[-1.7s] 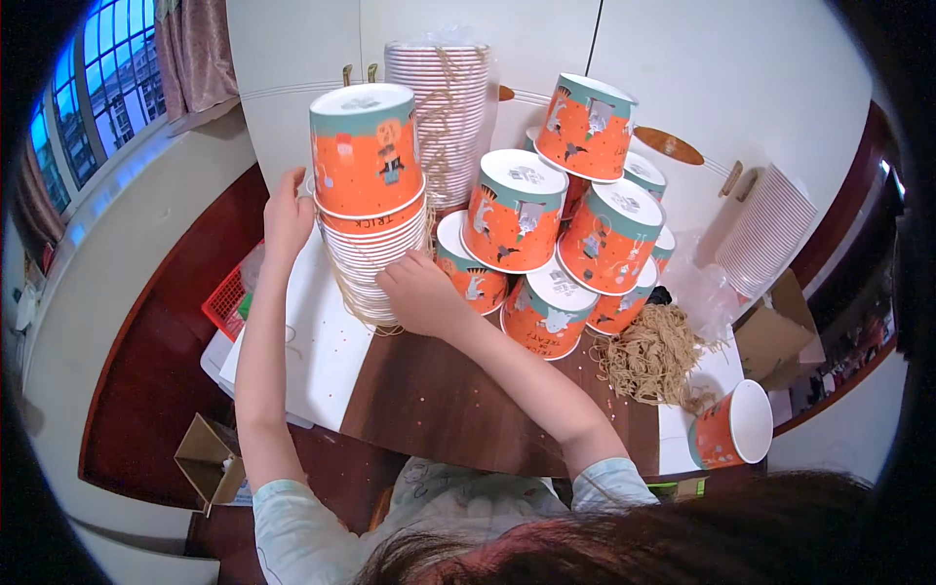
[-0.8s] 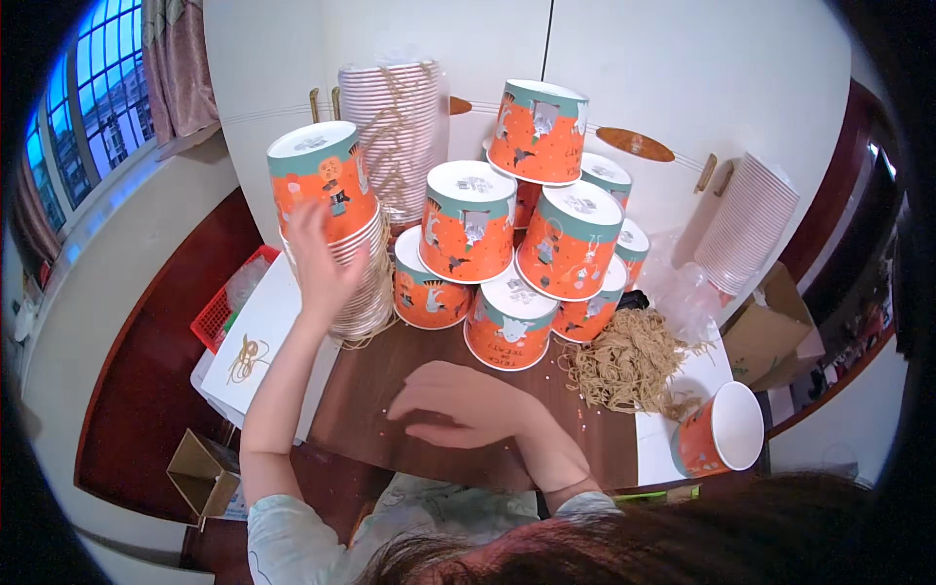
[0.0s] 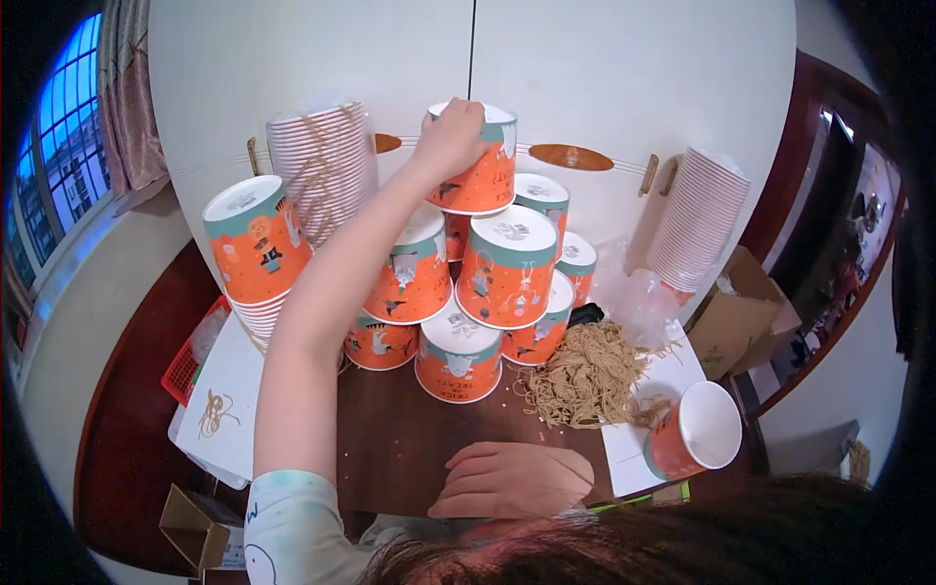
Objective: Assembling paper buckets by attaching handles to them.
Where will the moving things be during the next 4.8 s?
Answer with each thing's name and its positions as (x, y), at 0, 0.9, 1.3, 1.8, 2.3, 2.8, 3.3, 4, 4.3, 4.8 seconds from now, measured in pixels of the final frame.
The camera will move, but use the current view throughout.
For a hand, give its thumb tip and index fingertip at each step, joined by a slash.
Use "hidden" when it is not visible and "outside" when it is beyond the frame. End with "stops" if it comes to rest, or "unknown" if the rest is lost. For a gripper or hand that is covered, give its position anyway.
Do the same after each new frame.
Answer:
orange and teal paper bucket: (472, 161) (449, 332) (418, 377) (421, 404) (418, 413) (417, 436) (464, 437) (475, 439) (479, 442) (485, 443)
piece of tan twine: hidden hidden hidden hidden hidden hidden (540, 376) (517, 356) (451, 406) (450, 410)
left hand: (483, 146)/(473, 118) (378, 338)/(401, 331) (390, 315)/(390, 288) (427, 337)/(419, 327) (428, 347)/(420, 339) (417, 376)/(410, 372) (425, 396)/(419, 390) (415, 397)/(427, 386) (423, 429)/(437, 390) (429, 435)/(444, 400)
right hand: (461, 514)/(435, 493) (479, 415)/(545, 278) (473, 437)/(485, 296) (483, 452)/(463, 313) (489, 459)/(448, 326) (549, 338)/(555, 305) (529, 364)/(535, 360) (501, 359)/(502, 358) (460, 409)/(456, 404) (447, 413)/(450, 409)

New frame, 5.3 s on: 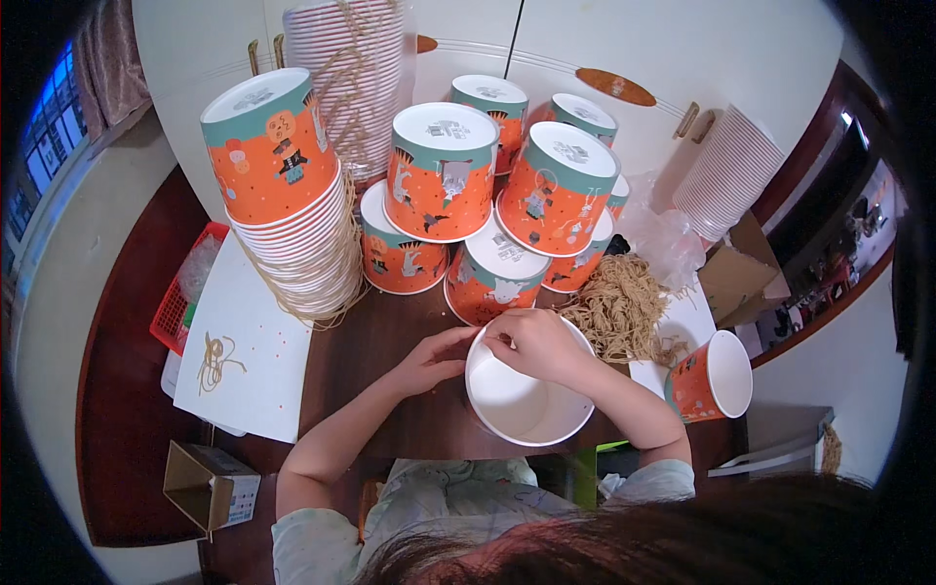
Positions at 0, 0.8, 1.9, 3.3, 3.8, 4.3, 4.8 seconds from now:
orange and teal paper bucket: (529, 378) (528, 378) (528, 352) stops
piece of tan twine: (496, 341) (478, 343) (525, 341) (505, 309) (500, 311) (484, 318) (472, 309)
right hand: (493, 343)/(497, 340) (489, 348)/(493, 344) (633, 345)/(634, 334) (512, 322)/(512, 318) (504, 331)/(508, 324) (471, 347)/(479, 344) (473, 321)/(487, 314)

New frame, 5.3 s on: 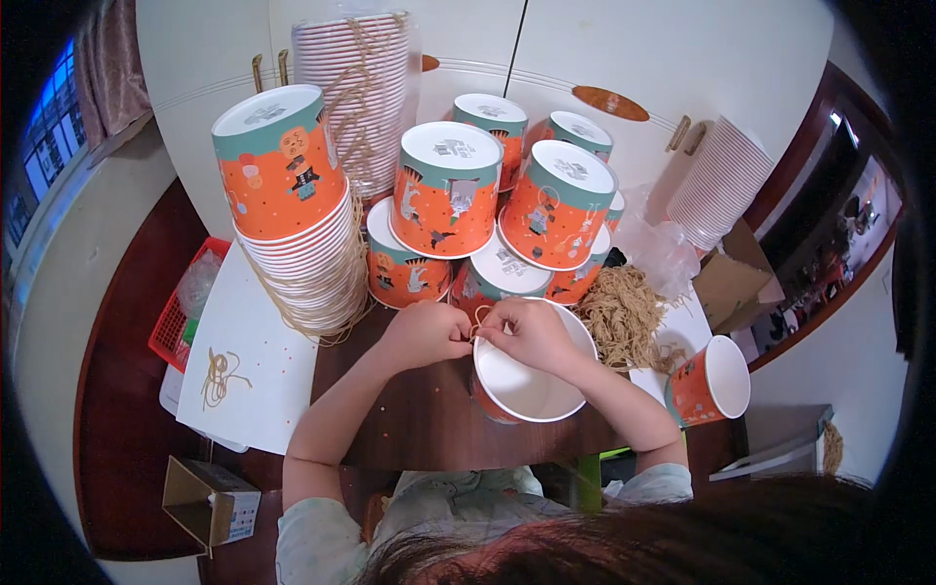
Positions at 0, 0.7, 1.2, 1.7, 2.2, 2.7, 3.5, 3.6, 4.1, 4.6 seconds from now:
piece of tan twine: (478, 322) (481, 320) (482, 322) (484, 329) (482, 330) (483, 330) (487, 330) (487, 330) (473, 372) (444, 414)
left hand: (465, 345)/(462, 337) (470, 331)/(474, 325) (475, 334)/(481, 314) (474, 331)/(487, 292) (477, 326)/(487, 293) (478, 331)/(478, 327) (468, 312)/(462, 315) (467, 313)/(461, 316) (459, 328)/(457, 325) (438, 406)/(440, 401)
right hand: (483, 333)/(497, 331) (483, 333)/(494, 328) (490, 332)/(496, 324) (494, 331)/(502, 317) (489, 331)/(491, 324) (495, 321)/(495, 318) (502, 327)/(503, 326) (502, 328)/(505, 328) (481, 433)/(470, 409) (428, 476)/(412, 463)

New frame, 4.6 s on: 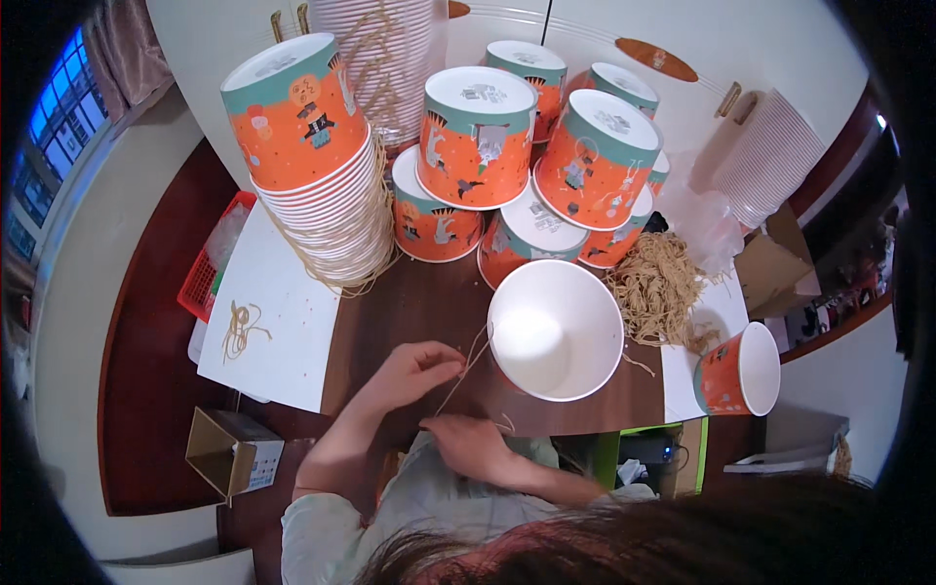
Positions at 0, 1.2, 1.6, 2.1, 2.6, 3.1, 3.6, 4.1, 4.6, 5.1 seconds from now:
orange and teal paper bucket: (554, 331) (554, 331) (554, 331) (555, 336) (607, 327) (591, 320) (590, 323) stops
piece of tan twine: (462, 374) (464, 395) (559, 417) (599, 428) (574, 350) (613, 380) (614, 383) stops
left hand: (456, 366)/(460, 361) (475, 341)/(480, 344) (467, 294)/(463, 292) (590, 297)/(596, 286) (547, 304)/(535, 296) (533, 332)/(527, 321) (532, 336)/(524, 327) (532, 336)/(525, 327) (533, 341)/(527, 324) (522, 322)/(533, 312)
right hand: (441, 438)/(425, 423) (452, 485)/(444, 477) (659, 493)/(642, 496) (708, 451)/(684, 452) (573, 352)/(570, 340) (551, 323)/(551, 317) (546, 333)/(545, 333) stops

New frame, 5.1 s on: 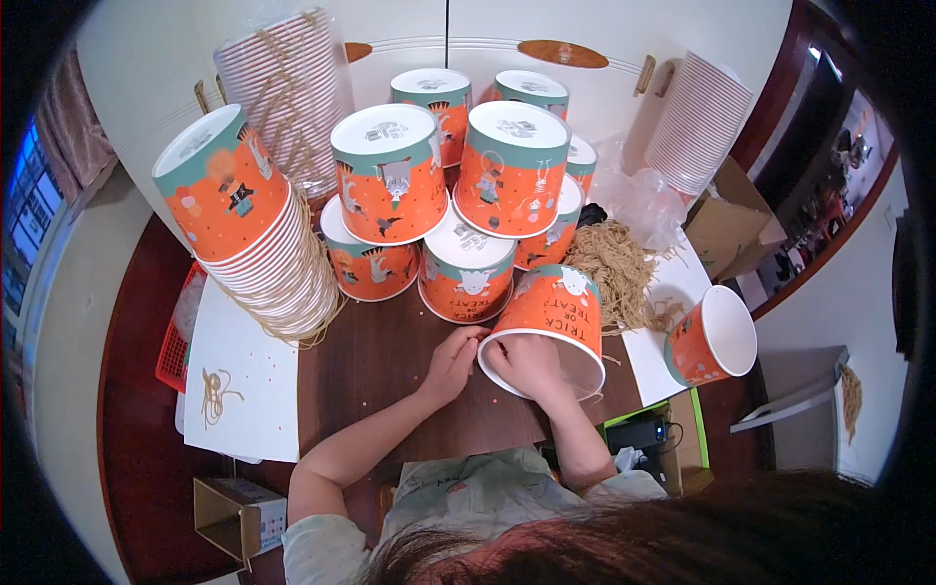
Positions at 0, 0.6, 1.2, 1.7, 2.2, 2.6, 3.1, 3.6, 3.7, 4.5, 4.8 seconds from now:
orange and teal paper bucket: (546, 332) (555, 324) (558, 323) (566, 319) (557, 301) stops
piece of tan twine: (581, 386) (581, 363) (593, 338) (592, 328) (503, 324) (529, 298) (527, 297) (520, 286) (506, 303) (510, 321) (510, 322)
left hand: (473, 341)/(483, 329) (479, 344)/(487, 346) (481, 340)/(490, 343) (497, 328)/(506, 341) (463, 294)/(482, 304) (492, 301)/(497, 297) (507, 323)/(509, 319) (498, 309)/(495, 307) (497, 310)/(493, 307) (497, 323)/(491, 313) (490, 329)/(488, 322)
right hand: (493, 342)/(497, 347) (498, 348)/(506, 353) (493, 378)/(508, 353) (506, 364)/(524, 352) (519, 341)/(535, 333) (531, 332)/(530, 315) (531, 323)/(526, 317) (523, 354)/(524, 346) (507, 370)/(507, 361) (519, 321)/(528, 309) (521, 320)/(530, 309)

